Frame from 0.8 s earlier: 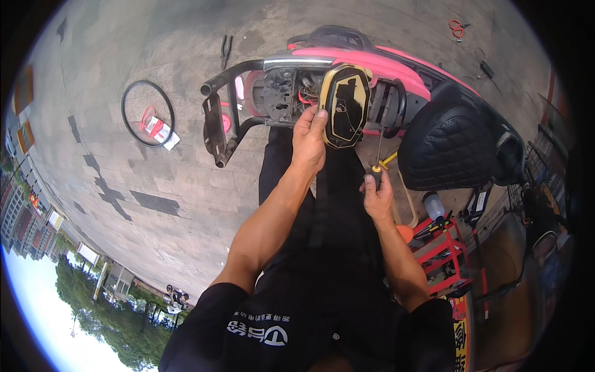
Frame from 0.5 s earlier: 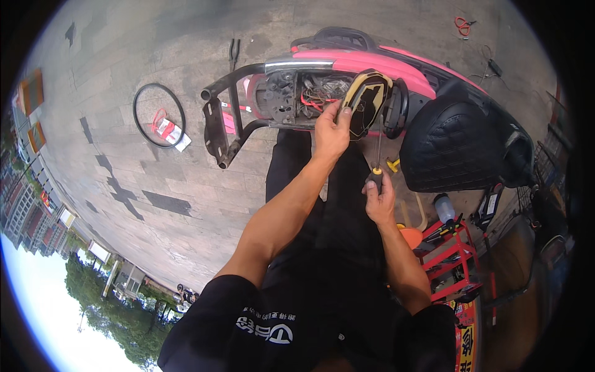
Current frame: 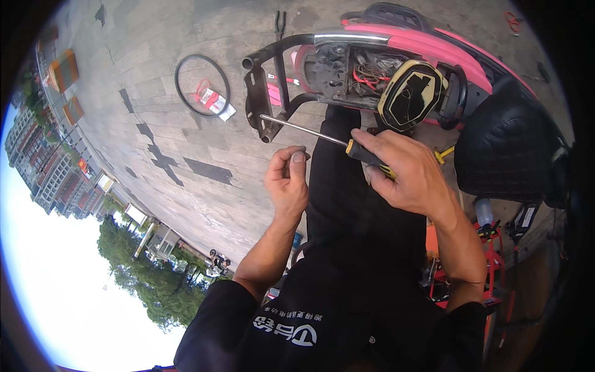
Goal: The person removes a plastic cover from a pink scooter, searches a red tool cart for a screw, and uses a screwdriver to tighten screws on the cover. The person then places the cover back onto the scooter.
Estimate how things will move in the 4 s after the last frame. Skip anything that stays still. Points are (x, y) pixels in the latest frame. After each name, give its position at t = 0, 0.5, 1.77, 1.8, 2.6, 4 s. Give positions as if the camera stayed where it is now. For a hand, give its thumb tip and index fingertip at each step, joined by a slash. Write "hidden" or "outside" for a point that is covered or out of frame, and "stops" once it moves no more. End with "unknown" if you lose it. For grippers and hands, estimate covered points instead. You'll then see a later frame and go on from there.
black and yellow screwdriver: (350, 146) (340, 141) (331, 160) (330, 162) (342, 133) (338, 129)
left hand: (300, 151)/(302, 145) (246, 129)/(246, 114) (285, 120)/(265, 92) (285, 120)/(265, 92) (291, 116)/(270, 93) (280, 120)/(263, 90)
right hand: (374, 170)/(361, 133) (366, 165)/(350, 130) (355, 193)/(337, 147) (355, 195)/(337, 149) (380, 157)/(343, 117) (382, 154)/(343, 113)

